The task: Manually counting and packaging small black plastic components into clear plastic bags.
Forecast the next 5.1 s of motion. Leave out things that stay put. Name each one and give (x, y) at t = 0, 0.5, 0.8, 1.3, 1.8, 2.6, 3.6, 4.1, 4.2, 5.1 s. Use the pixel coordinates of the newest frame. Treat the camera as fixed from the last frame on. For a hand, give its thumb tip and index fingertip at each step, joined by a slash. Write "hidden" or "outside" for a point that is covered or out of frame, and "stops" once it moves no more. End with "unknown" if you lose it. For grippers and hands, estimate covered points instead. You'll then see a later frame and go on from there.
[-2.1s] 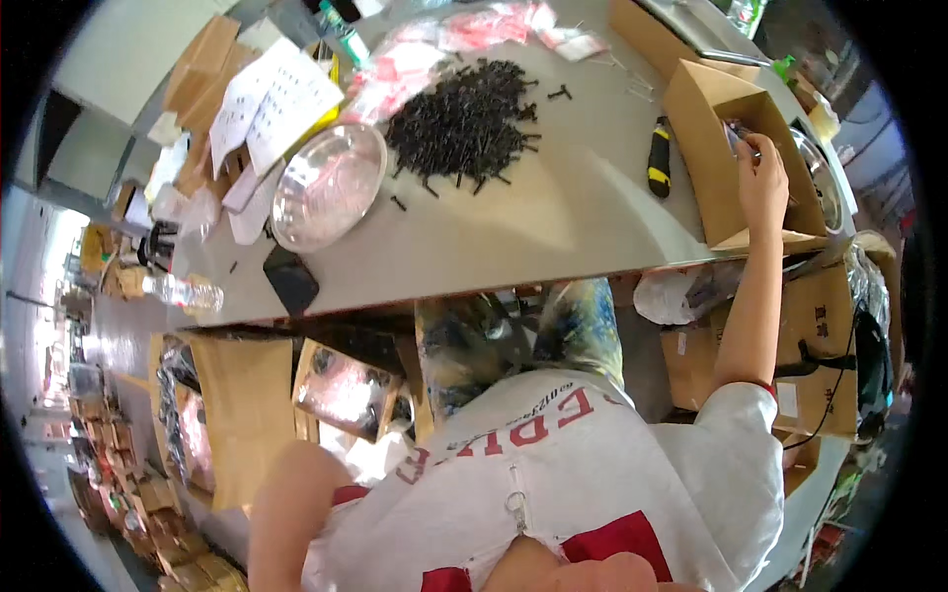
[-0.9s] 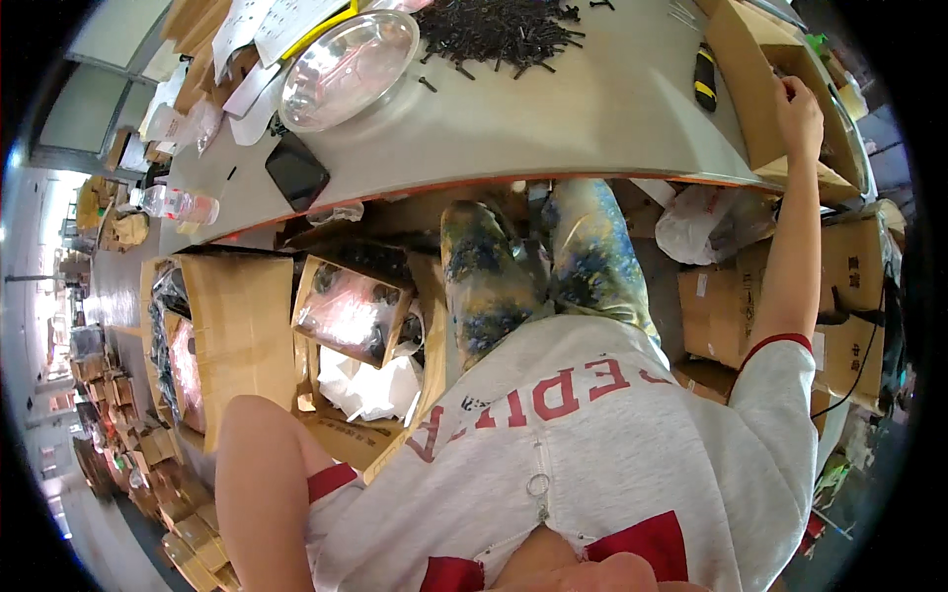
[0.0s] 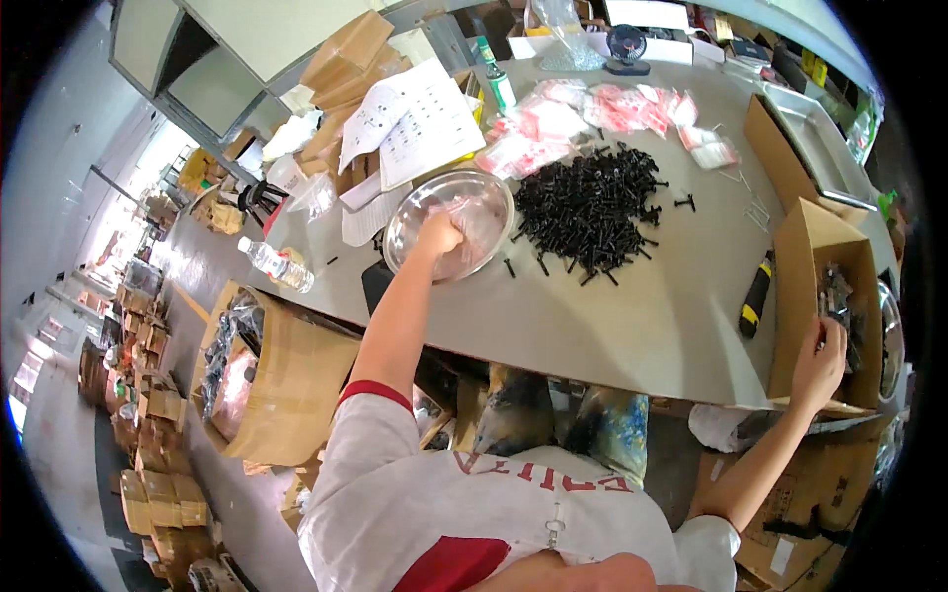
small clear zip bag: (465, 222) (538, 265) (545, 364) (553, 361) (549, 363) (551, 397) (543, 412) (530, 408) (529, 396) (547, 355)
left hand: (457, 234)/(449, 228) (517, 292)/(517, 293) (540, 364)/(551, 374) (548, 371)/(548, 369) (546, 372)/(550, 367) (543, 354)/(558, 368) (548, 412)/(548, 386) (547, 422)/(541, 407) (547, 406)/(538, 394) (566, 376)/(554, 352)
right hand: (819, 318)/(824, 321) (602, 353)/(599, 342) (559, 376)/(552, 359) (563, 370)/(562, 356) (557, 371)/(558, 360) (576, 408)/(572, 392) (551, 440)/(538, 417) (577, 272)/(596, 224) (582, 302)/(598, 251) (584, 323)/(596, 275)

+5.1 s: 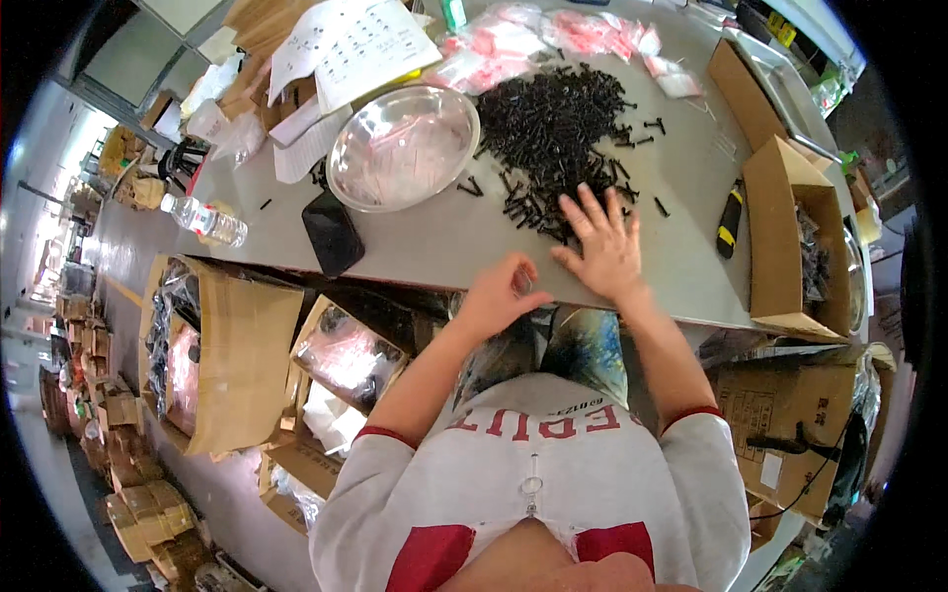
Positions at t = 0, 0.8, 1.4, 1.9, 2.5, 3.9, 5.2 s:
small clear zip bag: (523, 283) (515, 357) (530, 351) (559, 342) (579, 336) (604, 290) (620, 261)
handful of black plastic screws: hidden hidden (599, 262) (577, 264) hidden hidden hidden
left hand: (546, 304)/(530, 279) (538, 372)/(525, 348) (557, 364)/(543, 348) (577, 359)/(572, 336) (594, 341)/(594, 331) (612, 319)/(620, 283) (546, 229)/(537, 223)
right hand: (559, 246)/(569, 196) (560, 263)/(574, 207) (616, 266)/(609, 249) (594, 273)/(584, 255) (596, 333)/(579, 323) (619, 308)/(606, 292) (655, 260)/(659, 260)

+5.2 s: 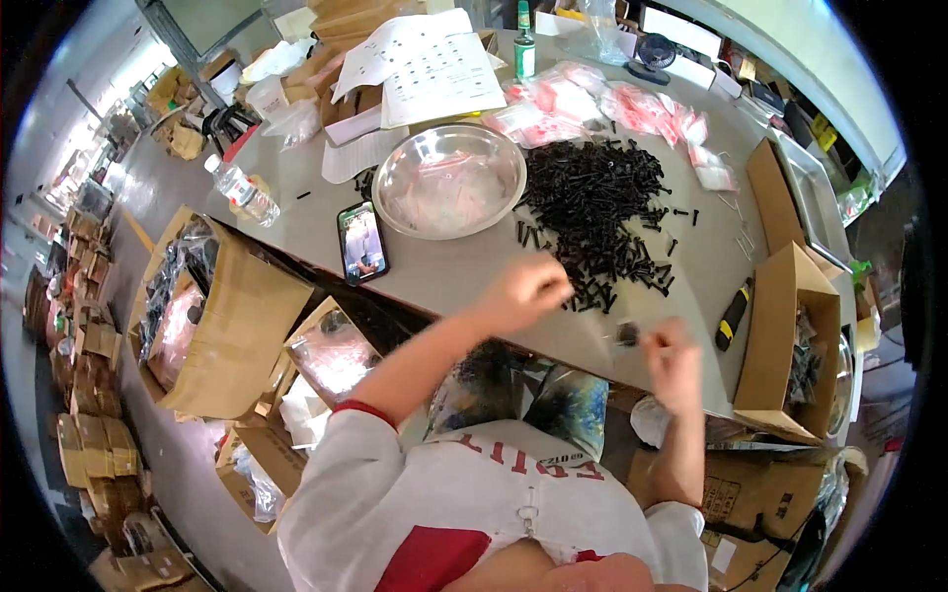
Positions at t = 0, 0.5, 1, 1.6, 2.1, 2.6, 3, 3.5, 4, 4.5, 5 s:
small clear zip bag: hidden (455, 178) (580, 288) (560, 349) (562, 352) (561, 373) (546, 384) (550, 362) (562, 401) (584, 401) (577, 407)
handful of black plastic screws: hidden hidden hidden hidden hidden hidden hidden hidden (609, 301) (596, 368) hidden
left hand: (564, 291)/(557, 283) (451, 192)/(446, 191) (550, 304)/(548, 314) (553, 346)/(557, 339) (552, 353)/(557, 349) (553, 358)/(545, 360) (557, 337)/(559, 357) (558, 356)/(542, 324) (571, 425)/(569, 401) (597, 409)/(601, 403) (586, 429)/(591, 407)
right hand: (656, 340)/(660, 340) (716, 343)/(722, 341) (566, 336)/(571, 323) (567, 352)/(588, 339) (564, 363)/(584, 352) (572, 365)/(569, 357) (564, 407)/(563, 388) (592, 399)/(571, 381) (627, 307)/(609, 288) (611, 367)/(601, 355) (604, 309)/(602, 286)

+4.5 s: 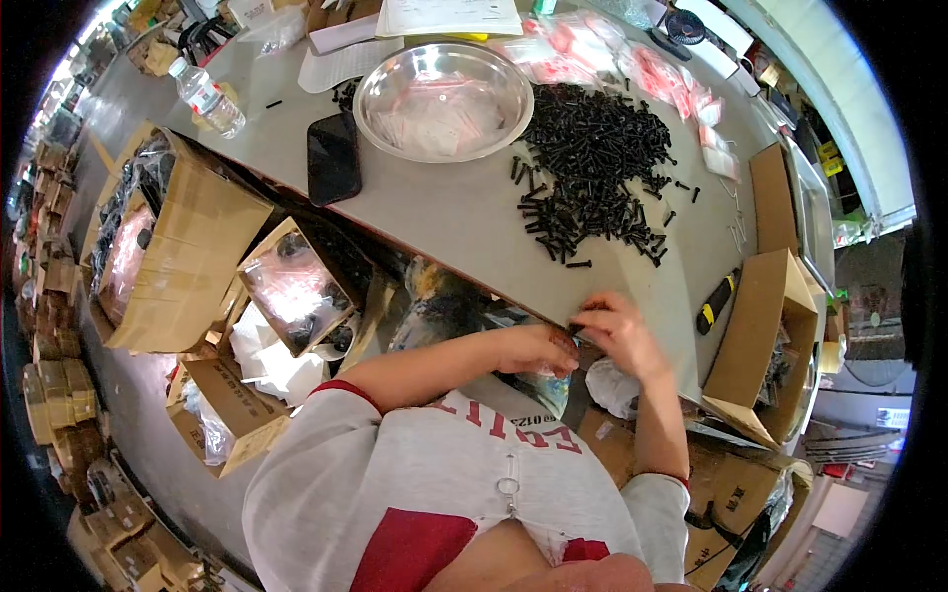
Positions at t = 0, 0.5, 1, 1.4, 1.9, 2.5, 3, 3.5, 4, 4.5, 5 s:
small clear zip bag: (557, 360) (550, 365) (530, 339) (524, 333) (516, 350) (557, 324) (575, 294) (587, 302) (716, 314) hidden hidden
small clear zip bag: hidden hidden hidden hidden hidden hidden hidden hidden hidden (468, 104) (517, 176)
handful of black plastic screws: hidden (598, 249) (587, 271) (550, 291) (542, 293) (556, 322) hidden hidden hidden hidden hidden
left hand: (571, 371)/(573, 364) (557, 390)/(564, 368) (547, 365)/(546, 347) (540, 359)/(536, 347) (538, 344)/(536, 337) (567, 354)/(583, 331) (580, 309)/(587, 280) (578, 300)/(577, 294) (539, 162)/(538, 157) (452, 105)/(451, 103) (490, 171)/(487, 174)
right hand: (591, 329)/(583, 315) (592, 267)/(594, 243) (593, 278)/(593, 261) (559, 302)/(553, 278) (560, 296)/(547, 278) (580, 342)/(571, 318) (594, 302)/(596, 296) (587, 308)/(594, 296) (730, 325)/(734, 328) (683, 320)/(690, 316) (569, 301)/(575, 285)

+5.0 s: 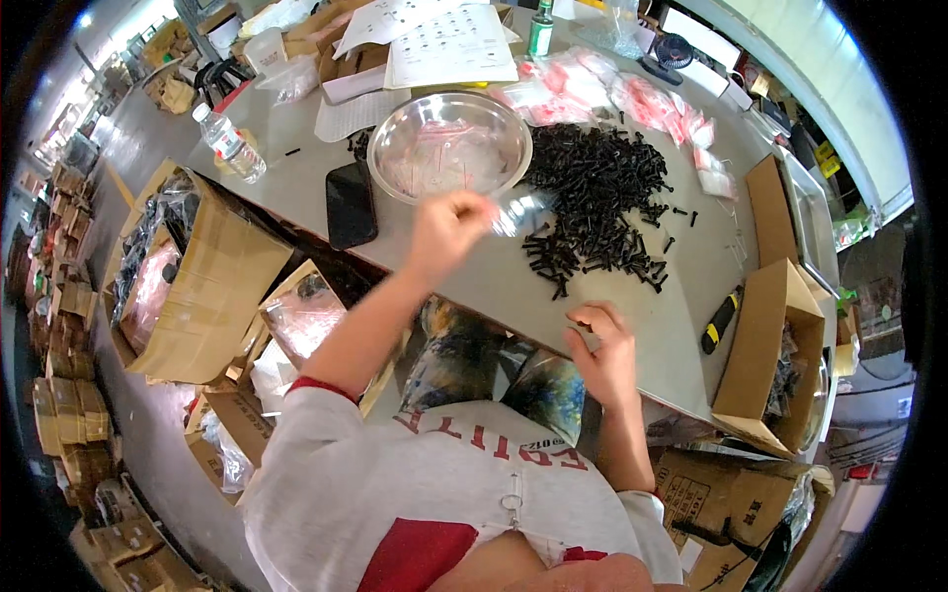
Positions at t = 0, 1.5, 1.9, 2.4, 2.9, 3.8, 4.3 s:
small clear zip bag: (518, 216) (533, 361) (517, 356) (523, 354) (520, 371) (544, 384) (547, 390)
handful of black plastic screws: hidden hidden hidden hidden (558, 295) (597, 312) (593, 325)
left hand: (493, 213)/(490, 216) (543, 336)/(536, 343) (513, 300)/(516, 336) (535, 378)/(533, 347) (533, 397)/(538, 365) (558, 401)/(557, 381) (570, 386)/(575, 384)
right hand: (572, 330)/(577, 315) (559, 359)/(555, 349) (559, 386)/(539, 374) (571, 330)/(548, 312) (565, 305)/(560, 287) (601, 323)/(597, 303) (602, 334)/(595, 312)

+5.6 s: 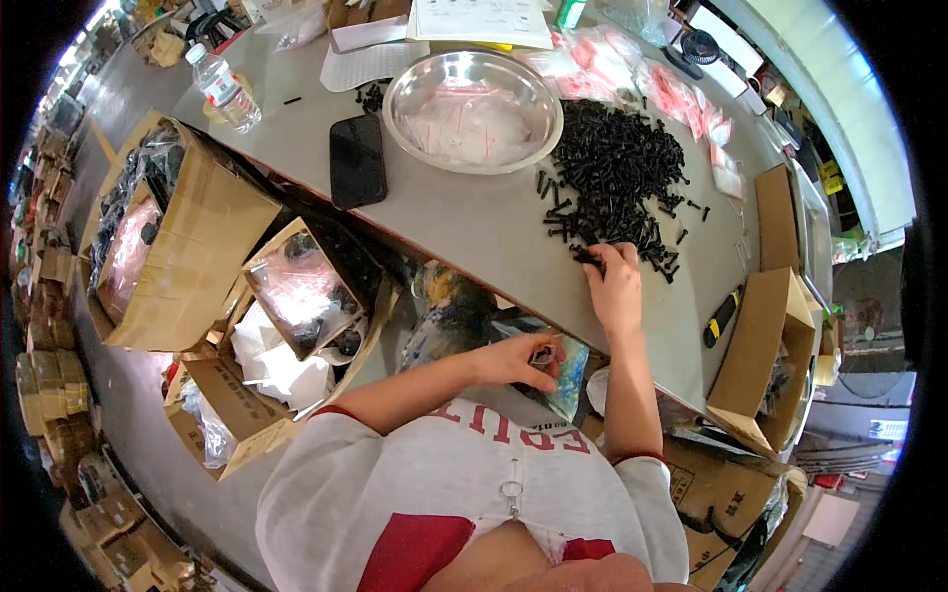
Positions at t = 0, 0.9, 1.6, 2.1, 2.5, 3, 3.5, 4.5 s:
small clear zip bag: (544, 357) (543, 357) (596, 301) (600, 307) (615, 315) (604, 309) (794, 347) hidden
handful of black plastic screws: (588, 259) (549, 340) hidden hidden hidden hidden hidden hidden
left hand: (554, 389)/(561, 365) (564, 363)/(569, 351) (588, 311)/(593, 294) (596, 301)/(598, 294) (598, 284)/(599, 274) (605, 296)/(599, 294) (514, 134)/(508, 126) (588, 305)/(586, 310)
right hand: (591, 269)/(597, 250) (566, 347)/(553, 335) (608, 321)/(617, 309) (605, 308)/(611, 302) (631, 302)/(635, 297) (623, 322)/(630, 316) (778, 363)/(781, 361) (582, 321)/(601, 304)

